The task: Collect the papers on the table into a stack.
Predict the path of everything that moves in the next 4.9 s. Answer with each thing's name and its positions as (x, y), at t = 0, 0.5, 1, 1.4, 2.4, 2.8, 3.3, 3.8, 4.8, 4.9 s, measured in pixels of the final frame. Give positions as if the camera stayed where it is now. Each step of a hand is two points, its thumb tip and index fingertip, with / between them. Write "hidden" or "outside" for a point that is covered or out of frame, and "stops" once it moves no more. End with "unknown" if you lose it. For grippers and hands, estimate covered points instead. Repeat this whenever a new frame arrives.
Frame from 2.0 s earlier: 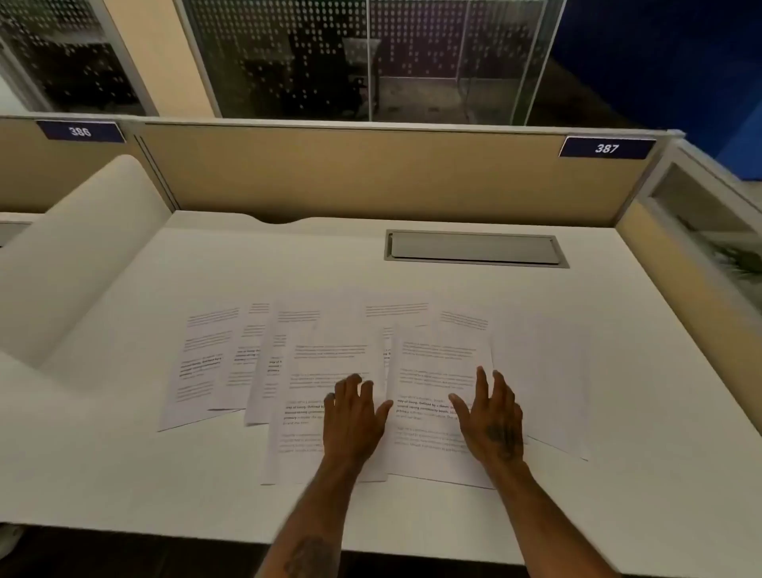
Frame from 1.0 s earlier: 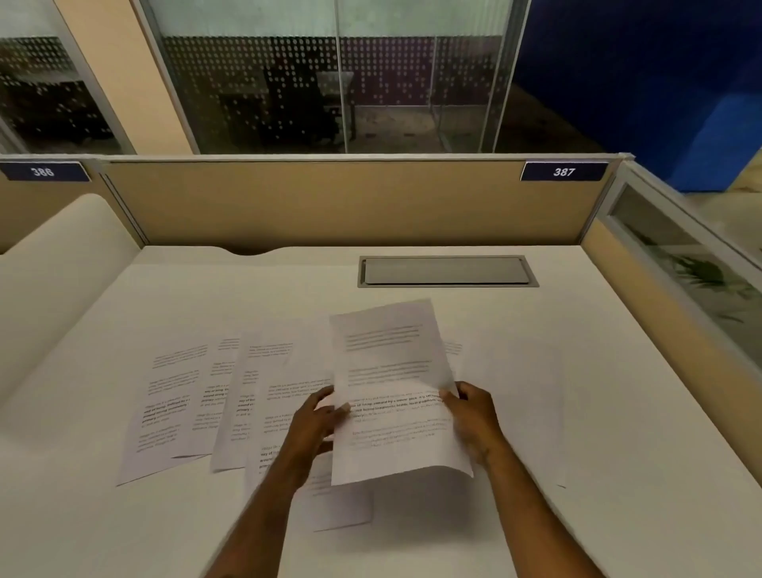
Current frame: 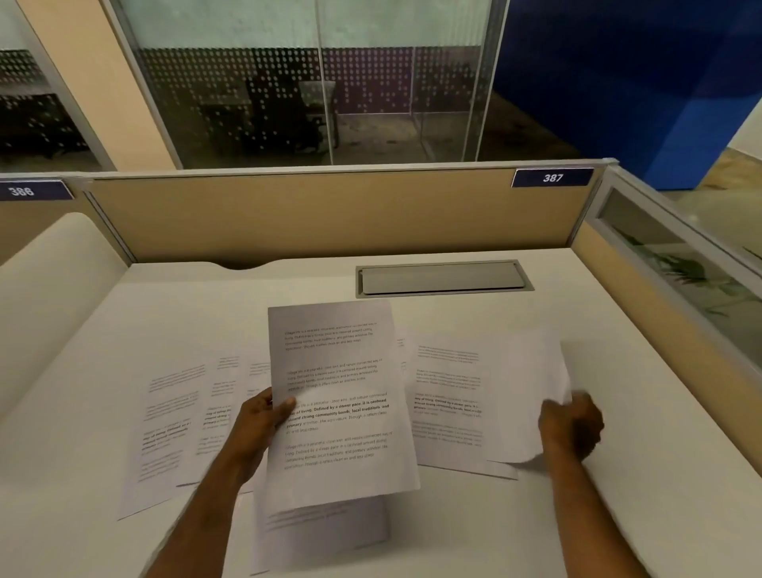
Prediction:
stack of printed papers: (338, 403) (328, 413) (314, 419) (311, 419) (330, 380) (304, 399) (214, 439) (176, 439) (170, 452) (169, 451)
sheet of paper with blank back: (526, 396) (478, 400) (474, 403) (461, 404) (345, 361) hidden hidden hidden hidden hidden
printed sheet of paper: (458, 403) (458, 403) (458, 403) (436, 402) hidden hidden hidden hidden hidden hidden
printed sheet of paper: (394, 378) (394, 378) (394, 378) (394, 378) (394, 378) (394, 378) (392, 392) (415, 363) (308, 468) (309, 471)
printed sheet of paper: (319, 501) (319, 501) (319, 501) (319, 501) (319, 501) (319, 501) (319, 501) (319, 501) (209, 543) (211, 541)
left hand: (295, 402)/(300, 389) (282, 412)/(287, 397) (269, 420)/(274, 406) (265, 421)/(269, 406) (279, 388)/(282, 377) (258, 406)/(257, 391) (161, 472)/(151, 446) (117, 471)/(110, 442) (112, 483)/(108, 454) (111, 481)/(106, 453)
right hand: (554, 411)/(569, 406) (431, 417)/(434, 412) (482, 421)/(537, 417) (472, 422)/(490, 421) (370, 380)/(376, 356) (325, 398)/(348, 368) (419, 410)/(448, 401) (444, 372)/(455, 372) (342, 498)/(373, 479) (345, 498)/(364, 483)

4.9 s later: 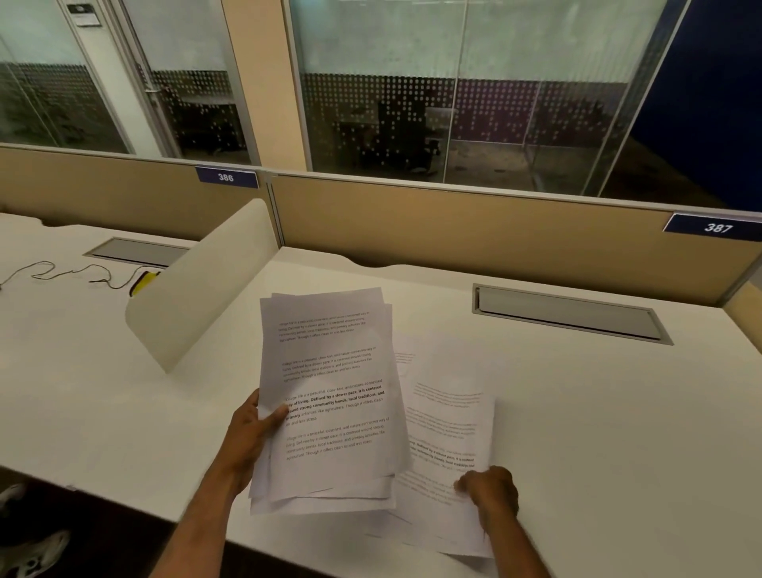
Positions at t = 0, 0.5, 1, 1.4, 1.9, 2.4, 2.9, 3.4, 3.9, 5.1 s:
stack of printed papers: (331, 399) (334, 368) (365, 369) (332, 371) (307, 375) (267, 367) (247, 374) (248, 373) (260, 364) (257, 362)
printed sheet of paper: (443, 453) (504, 328) hidden hidden hidden hidden hidden hidden hidden hidden
printed sheet of paper: (431, 465) (468, 339) hidden hidden hidden hidden hidden hidden hidden hidden
sheet of paper with blank back: (452, 360) (452, 360) (452, 360) (452, 360) (453, 400) (481, 353) (423, 403) (415, 412) (434, 384) hidden
printed sheet of paper: hidden hidden hidden hidden (400, 401) (400, 401) (400, 401) (395, 411) (415, 385) hidden
left hand: (290, 409)/(287, 387) (294, 379)/(291, 358) (307, 358)/(325, 366) (299, 385)/(296, 361) (274, 390)/(270, 366) (233, 382)/(232, 357) (212, 387)/(213, 364) (213, 388)/(213, 367) (226, 378)/(226, 356) (221, 373)/(218, 348)
right hand: (458, 492)/(473, 486) (532, 368)/(528, 341) (403, 388)/(422, 359) (445, 394)/(465, 396) (469, 443)/(480, 446) (451, 371)/(452, 356) (354, 409)/(386, 414) (419, 439)/(454, 432) (439, 399)/(448, 383) (318, 348)/(330, 347)

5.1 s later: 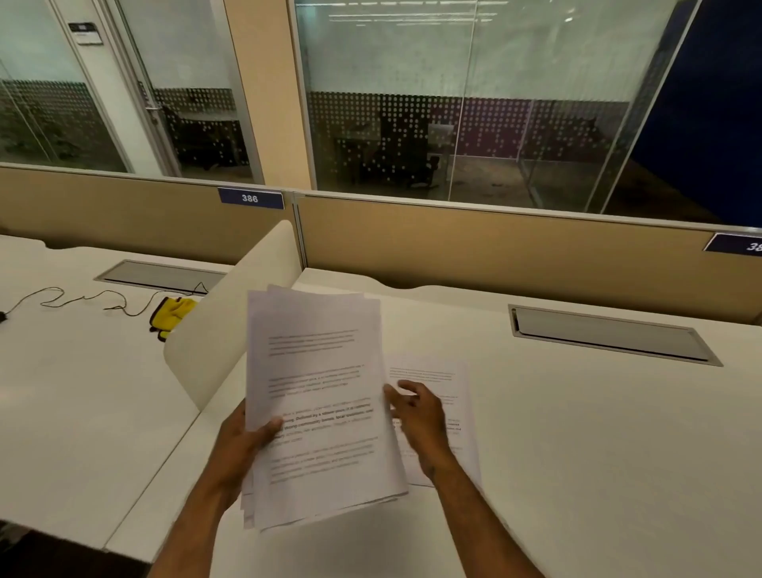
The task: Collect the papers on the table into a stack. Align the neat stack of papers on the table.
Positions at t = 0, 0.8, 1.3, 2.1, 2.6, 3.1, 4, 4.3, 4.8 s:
stack of printed papers: (324, 405) (265, 400) (257, 394) (318, 362) (422, 370) (534, 374) (571, 405) (565, 405) (574, 404)
printed sheet of paper: (431, 420) (429, 405) (366, 416) (451, 307) hidden hidden hidden hidden hidden
printed sheet of paper: hidden (363, 421) (358, 436) (439, 322) hidden hidden hidden hidden hidden
left hand: (289, 420)/(280, 391) (231, 423)/(227, 397) (218, 413)/(216, 389) (283, 377)/(281, 352) (362, 346)/(383, 354) (498, 389)/(497, 378) (520, 337)/(526, 359) (544, 379)/(537, 363) (540, 351)/(536, 363)
right hand: (386, 388)/(395, 384) (453, 413)/(462, 407) (394, 436)/(416, 426) (491, 331)/(495, 327) (455, 386)/(474, 369) (578, 379)/(576, 365) (641, 357)/(627, 378) (592, 382)/(591, 370) (656, 362)/(619, 368)

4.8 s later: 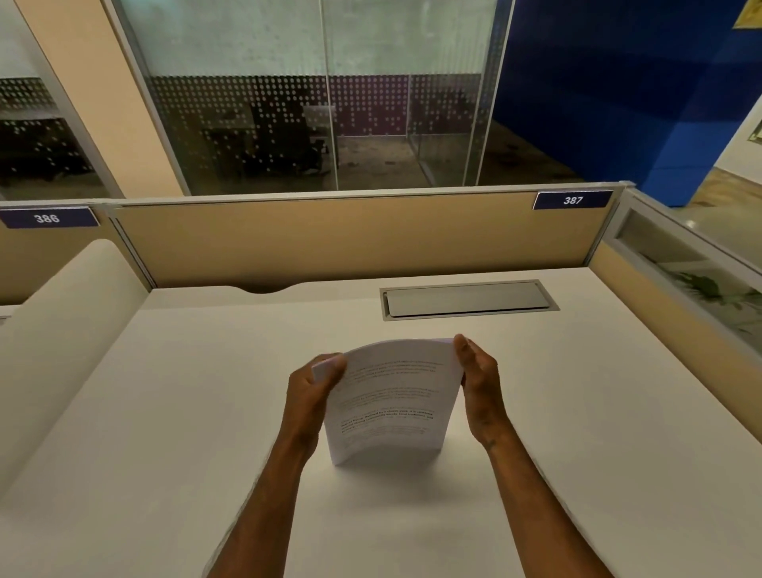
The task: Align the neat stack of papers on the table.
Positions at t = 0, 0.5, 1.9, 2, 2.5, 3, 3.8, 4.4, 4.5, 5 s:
stack of printed papers: (389, 399) (389, 399) (406, 420) (411, 410) (411, 437) (416, 414) (388, 353) (370, 352) (363, 347) (338, 327)
left hand: (343, 355)/(357, 363) (337, 348)/(351, 373) (337, 395)/(337, 394) (341, 399)/(343, 398) (345, 443)/(347, 439) (352, 376)/(344, 370) (353, 379)/(345, 369) (314, 359)/(316, 350) (307, 362)/(315, 352) (287, 335)/(296, 327)
right hand: (456, 339)/(433, 350) (457, 334)/(433, 358) (469, 389)/(460, 382) (473, 388)/(465, 384) (468, 421)/(464, 411) (474, 398)/(467, 400) (468, 378)/(465, 362) (439, 378)/(441, 360) (431, 374)/(433, 357) (390, 345)/(392, 334)

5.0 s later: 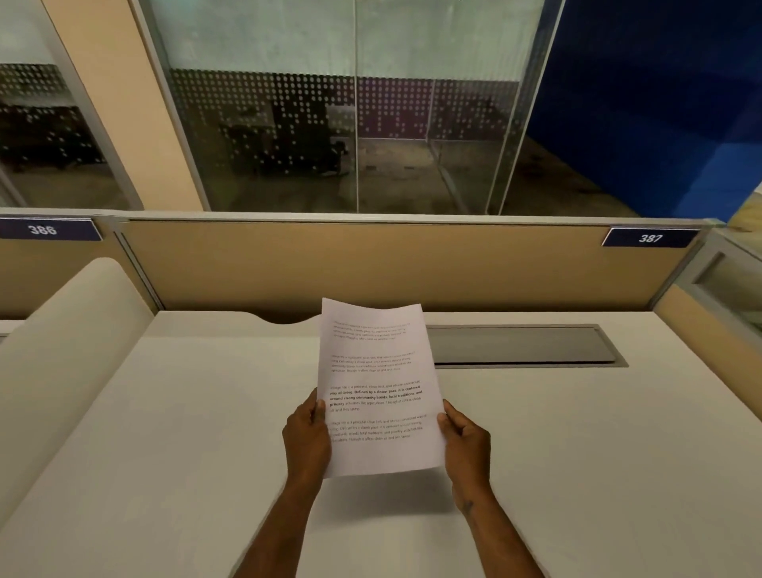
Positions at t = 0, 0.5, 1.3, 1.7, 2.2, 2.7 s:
stack of printed papers: (379, 390) (376, 374) (372, 370) stops
left hand: (319, 400)/(328, 387) (327, 378)/(336, 373) (325, 385)/(329, 381) (327, 380)/(324, 373) (332, 405)/(325, 391) (330, 412)/(329, 398)
right hand: (443, 417)/(443, 400) (426, 395)/(426, 385) (425, 388)/(424, 386) (426, 389)/(428, 383) (425, 405)/(429, 395) (424, 403)/(430, 411)

